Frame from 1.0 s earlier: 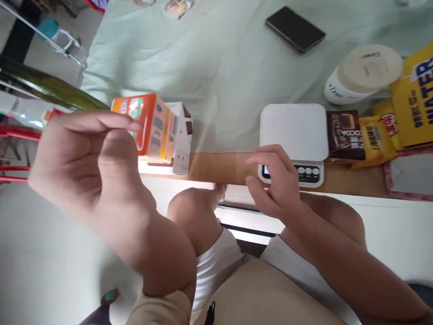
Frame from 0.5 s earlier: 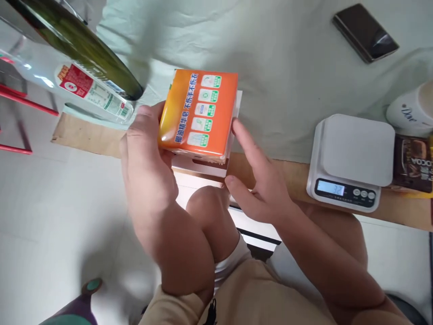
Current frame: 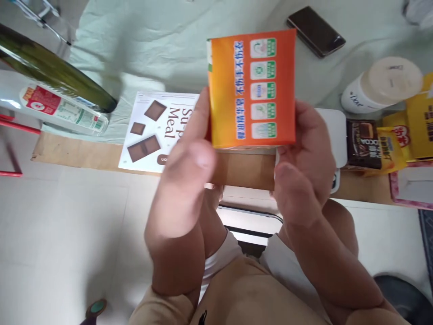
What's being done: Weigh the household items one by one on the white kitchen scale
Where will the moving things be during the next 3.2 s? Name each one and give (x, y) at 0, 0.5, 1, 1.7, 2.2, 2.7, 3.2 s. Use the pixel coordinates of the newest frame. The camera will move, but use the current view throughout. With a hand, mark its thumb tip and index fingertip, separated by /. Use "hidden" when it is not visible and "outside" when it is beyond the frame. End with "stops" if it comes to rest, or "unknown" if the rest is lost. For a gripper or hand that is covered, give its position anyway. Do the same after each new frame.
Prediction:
orange soap package: (252, 90) (373, 116) (361, 119) (361, 119) (362, 119) (419, 93) (328, 48)
right hand: (270, 171)/(279, 101) (378, 149)/(370, 123) (407, 166)/(428, 139) (385, 161)/(397, 141) (358, 156)/(369, 123) (366, 167)/(431, 102) (396, 150)/(400, 100)

